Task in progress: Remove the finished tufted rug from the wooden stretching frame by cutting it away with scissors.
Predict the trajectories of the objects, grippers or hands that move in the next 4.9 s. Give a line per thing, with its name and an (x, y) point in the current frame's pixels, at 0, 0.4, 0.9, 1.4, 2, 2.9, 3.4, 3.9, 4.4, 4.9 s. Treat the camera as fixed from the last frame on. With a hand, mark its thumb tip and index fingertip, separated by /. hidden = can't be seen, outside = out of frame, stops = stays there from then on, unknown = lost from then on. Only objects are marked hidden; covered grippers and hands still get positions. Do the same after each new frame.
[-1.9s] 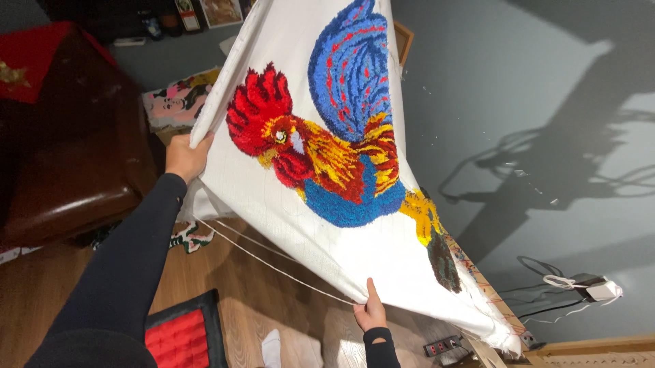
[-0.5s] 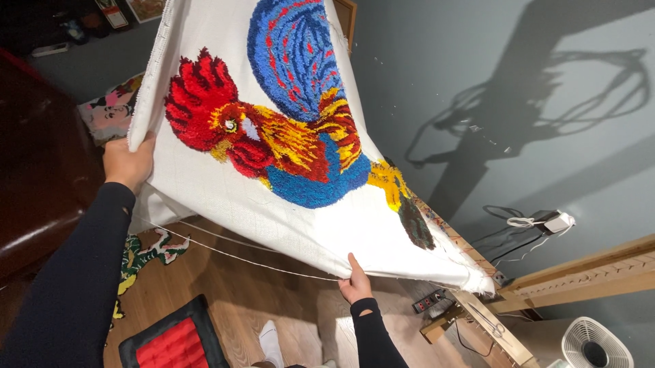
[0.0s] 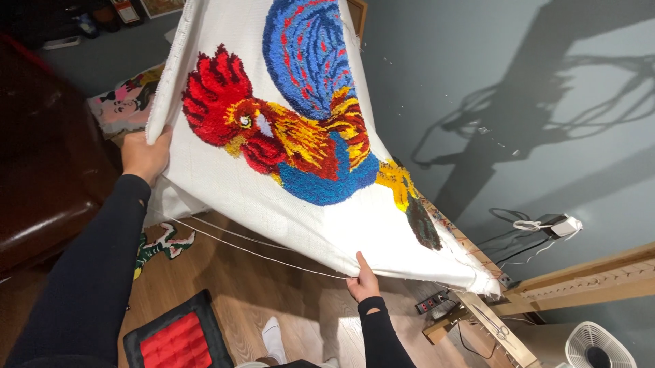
tufted rooster rug on white cloth: (315, 135) (316, 134) (311, 133) (302, 136) (302, 134) (311, 133) (310, 134) (302, 137) stops
left hand: (170, 131)/(168, 136) (175, 130)/(177, 137) (173, 133)/(173, 135) (167, 137)/(173, 137) (173, 138)/(196, 130) (185, 137)/(198, 131) (192, 147)/(193, 144) (167, 148)/(169, 149) (164, 145)/(165, 150) (159, 141)/(159, 139)
right hand: (360, 254)/(354, 254) (361, 255)/(354, 255) (349, 253)/(341, 261) (300, 188)/(297, 196) (237, 162)/(243, 126) (250, 159)/(252, 140) (254, 161)/(252, 141) (257, 178)/(257, 161) (254, 189)/(253, 159) (270, 186)/(285, 155)

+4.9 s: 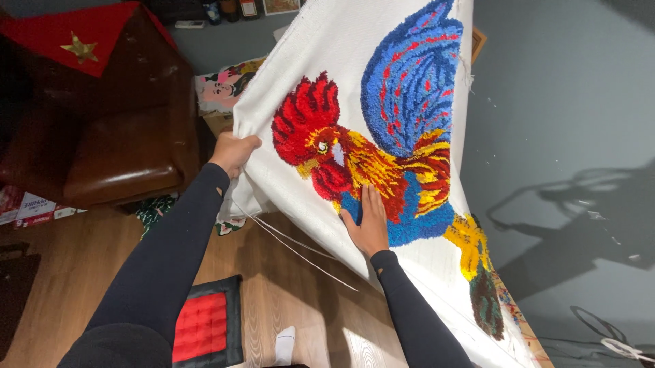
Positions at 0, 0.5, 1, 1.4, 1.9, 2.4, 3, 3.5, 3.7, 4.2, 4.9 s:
tufted rooster rug on white cloth: (387, 170) (394, 171) (428, 176) (449, 166) (445, 152) (447, 154) (376, 250) stops
left hand: (259, 141)/(259, 138) (272, 143)/(270, 142) (339, 161)/(340, 159) (380, 170)/(377, 173) (367, 166)/(365, 164) (378, 177)/(377, 170) outside outside unknown
right hand: (342, 211)/(366, 184) (344, 225)/(366, 198) (377, 254)/(394, 235) (443, 303)/(460, 295) (457, 321)/(475, 323) (446, 304)/(461, 308) outside unknown

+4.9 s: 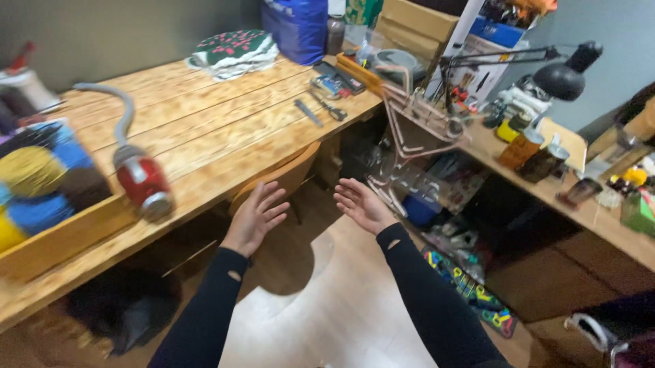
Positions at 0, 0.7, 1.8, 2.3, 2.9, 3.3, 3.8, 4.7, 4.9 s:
large black scissors: (327, 106) (327, 106) (336, 109) (285, 148) outside outside hidden hidden hidden
left hand: (259, 184)/(277, 184) (278, 118)/(291, 130) (277, 139)/(284, 145) (260, 201)/(264, 199) outside unknown
right hand: (354, 180)/(342, 182) (346, 111)/(341, 114) (339, 121)/(337, 125) (304, 137)/(302, 165) (208, 355)/outside outside unknown

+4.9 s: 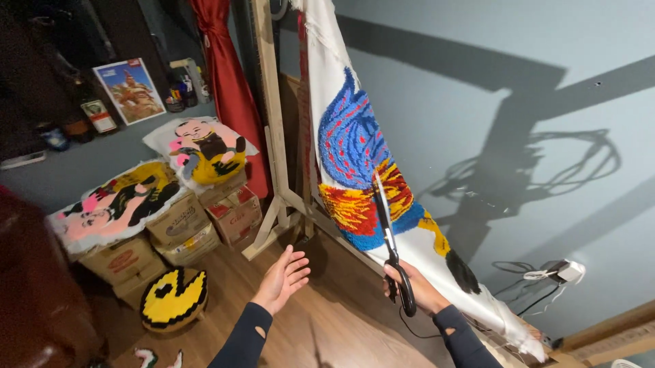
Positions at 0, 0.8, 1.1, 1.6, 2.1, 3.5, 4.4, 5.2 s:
tufted rooster rug on white cloth: (370, 194) (370, 194) (370, 194) (345, 135) (352, 144) (374, 155) (375, 169) (369, 172)
large black scissors: (390, 243) (356, 147) (337, 81) (303, 9) outside outside outside outside
left hand: (288, 247)/(303, 254) (279, 121)/(293, 132) (274, 35)/(276, 36) outside (312, 6)/outside outside (348, 1)/outside (347, 7)/outside
right hand: (388, 267)/(384, 274) (356, 163)/(360, 179) (335, 97)/(331, 110) (295, 29)/(300, 46) outside/(294, 2) outside outside outside

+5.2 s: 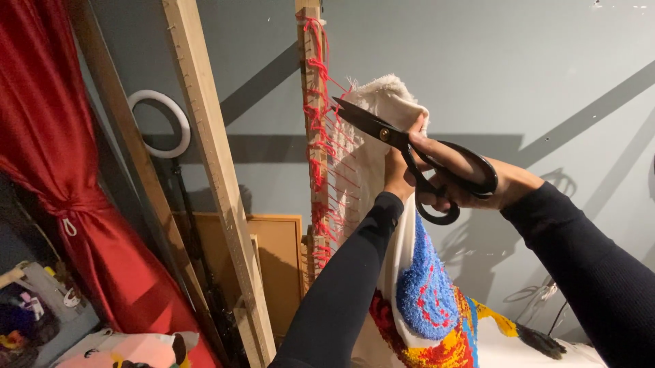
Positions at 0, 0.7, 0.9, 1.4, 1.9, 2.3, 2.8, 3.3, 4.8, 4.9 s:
tufted rooster rug on white cloth: (422, 291) (421, 295) (422, 295) (424, 297) (425, 307) (423, 308) (426, 309) (423, 318) (426, 320) (430, 321)
large black scissors: (392, 137) (413, 142) (398, 137) (394, 136) (405, 143) (428, 167) (400, 162) (400, 181) (411, 171) (407, 172)
left hand: (429, 150)/(421, 115) (418, 143)/(421, 121) (422, 150)/(421, 133) (428, 154)/(425, 147) (434, 163)/(438, 152) (434, 171)/(438, 168) (442, 181)/(446, 174) (454, 201)/(447, 191) (391, 218)/(387, 225) (394, 218)/(390, 225)
right hand: (418, 135)/(417, 183) (442, 141)/(444, 197) (427, 129)/(428, 186) (414, 129)/(419, 181) (430, 143)/(432, 194) (450, 170)/(465, 216) (424, 158)/(431, 203) (424, 178)/(436, 223) (439, 193)/(446, 173) (434, 193)/(440, 171)

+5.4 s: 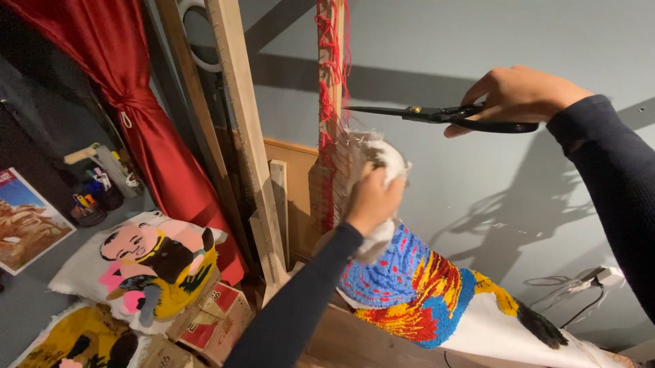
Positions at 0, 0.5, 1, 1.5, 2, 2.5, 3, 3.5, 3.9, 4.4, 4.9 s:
tufted rooster rug on white cloth: (411, 284) (400, 272) (392, 271) (388, 280) (376, 277) (376, 280) (375, 278) (374, 281) (373, 285) (368, 290) (369, 295)
large black scissors: (425, 113) (408, 123) (402, 120) (399, 122) (397, 143) (393, 147) (395, 153) (399, 156) (390, 160) (389, 165) (394, 170)
left hand: (396, 178)/(388, 185) (308, 174)/(313, 165) (303, 167)/(300, 174) (298, 191)/(282, 201) (274, 204)/(265, 209) (265, 205)/(260, 210) (259, 207)/(255, 215) (258, 210)/(254, 217) (256, 216)/(247, 224) (255, 230)/(253, 234) (244, 244)/(243, 249)
right hand: (452, 138)/(466, 117) (433, 146)/(449, 126) (426, 145)/(441, 121) (427, 144)/(440, 122) (425, 162)/(435, 140) (416, 167)/(425, 150) (419, 171)/(428, 157) (419, 168)/(432, 162) (411, 175)/(421, 165) (411, 182)/(421, 164) (416, 186)/(425, 170)

